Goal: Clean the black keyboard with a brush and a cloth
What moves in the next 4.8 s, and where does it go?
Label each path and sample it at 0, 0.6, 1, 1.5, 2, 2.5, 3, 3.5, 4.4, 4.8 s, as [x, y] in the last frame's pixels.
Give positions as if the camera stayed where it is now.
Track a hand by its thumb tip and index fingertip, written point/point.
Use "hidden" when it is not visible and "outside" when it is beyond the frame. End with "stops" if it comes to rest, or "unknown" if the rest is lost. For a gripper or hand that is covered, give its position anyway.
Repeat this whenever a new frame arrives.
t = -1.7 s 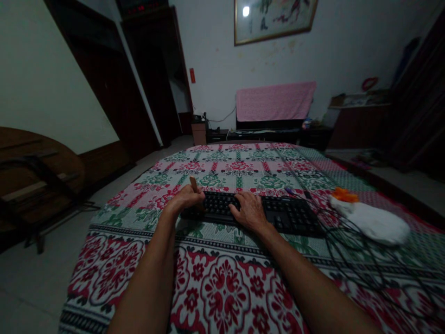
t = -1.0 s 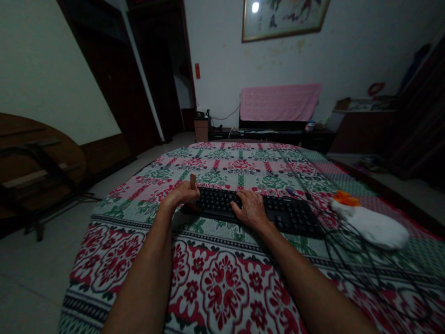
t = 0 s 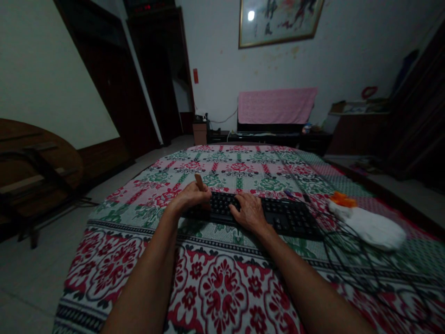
small wooden-handled brush: [201, 187] [200, 187] [191, 187] [201, 188] [208, 188] [212, 181] [219, 178] [236, 177] [239, 180] [240, 184]
left hand: [210, 197]/[210, 198] [207, 194]/[206, 195] [196, 193]/[194, 194] [207, 194]/[207, 195] [217, 193]/[216, 192] [223, 184]/[222, 184] [225, 182]/[228, 180] [209, 185]/[211, 186] [202, 191]/[205, 189] [200, 196]/[204, 194]
right hand: [232, 205]/[235, 199] [232, 205]/[235, 198] [232, 205]/[235, 199] [234, 204]/[235, 200] [252, 200]/[252, 198] [244, 196]/[242, 189] [224, 190]/[223, 185] [232, 183]/[230, 183] [235, 181]/[234, 186] [236, 186]/[236, 190]

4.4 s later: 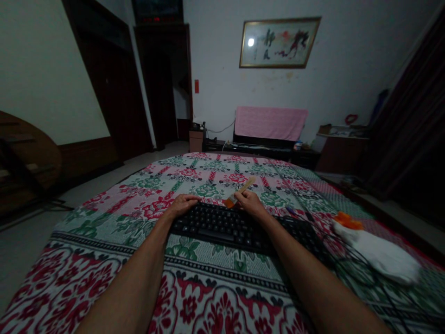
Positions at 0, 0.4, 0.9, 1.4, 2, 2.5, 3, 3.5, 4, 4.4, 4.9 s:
small wooden-handled brush: [239, 193] [241, 198] [243, 206] [223, 202] [229, 204] [230, 206] [230, 207] [233, 213] [230, 213] [239, 210] [248, 206]
black keyboard: [247, 231] [250, 240] [254, 255] [259, 260] stops
left hand: [198, 202]/[201, 201] [196, 208]/[200, 206] [195, 215]/[201, 212] [196, 215]/[200, 214] [193, 215]/[200, 213] [193, 215]/[200, 213] [209, 218]/[211, 221] [210, 218]/[212, 221] [209, 218]/[211, 221] [210, 218]/[211, 221] [215, 221]/[213, 228]
right hand: [235, 194]/[233, 199] [237, 199]/[236, 204] [239, 207]/[238, 214] [216, 208]/[212, 207] [223, 210]/[220, 212] [226, 214]/[223, 216] [226, 217]/[221, 218] [227, 221]/[221, 220] [226, 221]/[219, 220] [235, 215]/[229, 216] [242, 212]/[236, 215]

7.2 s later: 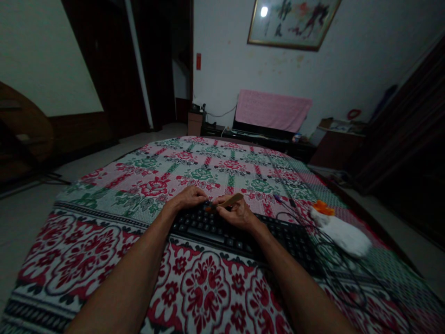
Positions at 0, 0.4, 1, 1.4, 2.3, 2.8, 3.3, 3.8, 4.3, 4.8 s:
small wooden-handled brush: [225, 203] [222, 205] [219, 206] [226, 201] [219, 208] [215, 209] [214, 210] [219, 205] [221, 204] [216, 210]
right hand: [220, 209]/[214, 207] [215, 208]/[209, 205] [213, 211]/[206, 207] [218, 206]/[212, 204] [213, 214]/[206, 212] [209, 214]/[202, 210] [208, 215]/[202, 212] [211, 210]/[205, 207] [213, 211]/[208, 210] [211, 216]/[206, 216]

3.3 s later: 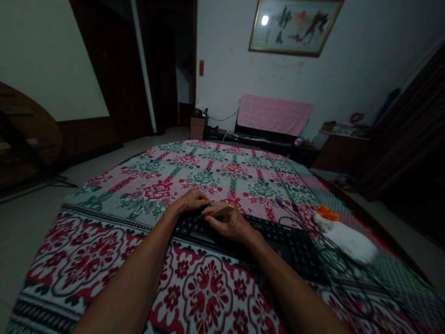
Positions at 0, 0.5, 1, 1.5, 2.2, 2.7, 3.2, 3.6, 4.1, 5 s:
small wooden-handled brush: [216, 213] [221, 209] [223, 208] [218, 214] [222, 213] [218, 215] [210, 219] [218, 214] [220, 214] [206, 223]
right hand: [211, 218]/[204, 215] [213, 213]/[207, 211] [215, 215]/[210, 213] [213, 220]/[208, 219] [216, 219]/[211, 221] [213, 221]/[208, 221] [203, 224]/[197, 223] [210, 220]/[204, 219] [214, 223]/[210, 224] [197, 230]/[193, 229]

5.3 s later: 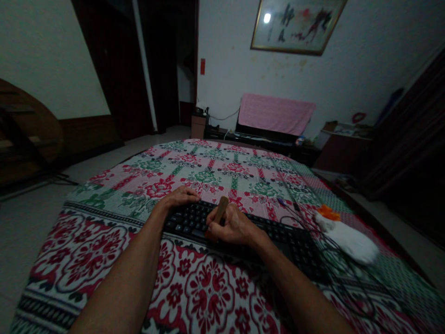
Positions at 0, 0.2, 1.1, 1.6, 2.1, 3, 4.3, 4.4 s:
small wooden-handled brush: [218, 216] [210, 221] [211, 223] [219, 218] [228, 214] [240, 211] [243, 206] [247, 205]
left hand: [198, 201]/[199, 201] [198, 201]/[199, 202] [199, 201]/[199, 201] [203, 199]/[203, 203] [210, 204]/[212, 206] stops
right hand: [213, 227]/[209, 232] [200, 228]/[195, 227] [206, 232]/[200, 235] [215, 230]/[208, 228] [223, 225]/[217, 222] [236, 222]/[232, 224] [240, 215]/[238, 217] [241, 212]/[240, 215]

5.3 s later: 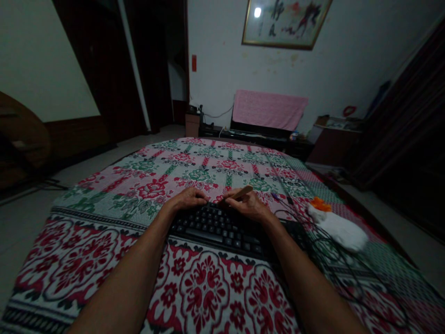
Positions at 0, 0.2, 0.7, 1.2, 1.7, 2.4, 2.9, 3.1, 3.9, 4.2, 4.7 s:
small wooden-handled brush: [235, 197] [239, 196] [239, 196] [246, 193] [261, 193] [290, 208] [283, 205] [278, 200] [239, 194] [254, 188] [253, 189]
black keyboard: [238, 231] [238, 231] [238, 231] [238, 231] [238, 231] [238, 231] [231, 226] [226, 219] [222, 216] stops
left hand: [206, 203]/[207, 205] [205, 203]/[207, 205] [205, 203]/[207, 204] [205, 203]/[207, 205] [209, 202]/[212, 201] [214, 206]/[216, 207] [212, 204]/[213, 206] [209, 200]/[210, 200] [217, 200]/[223, 203] stops
right hand: [229, 201]/[224, 200] [233, 203]/[229, 203] [231, 201]/[227, 200] [238, 199]/[235, 198] [253, 194]/[250, 194] [281, 208]/[278, 205] [276, 204]/[271, 200] [272, 200]/[269, 198] [237, 200]/[231, 200] [246, 193]/[242, 192] [249, 195]/[245, 194]

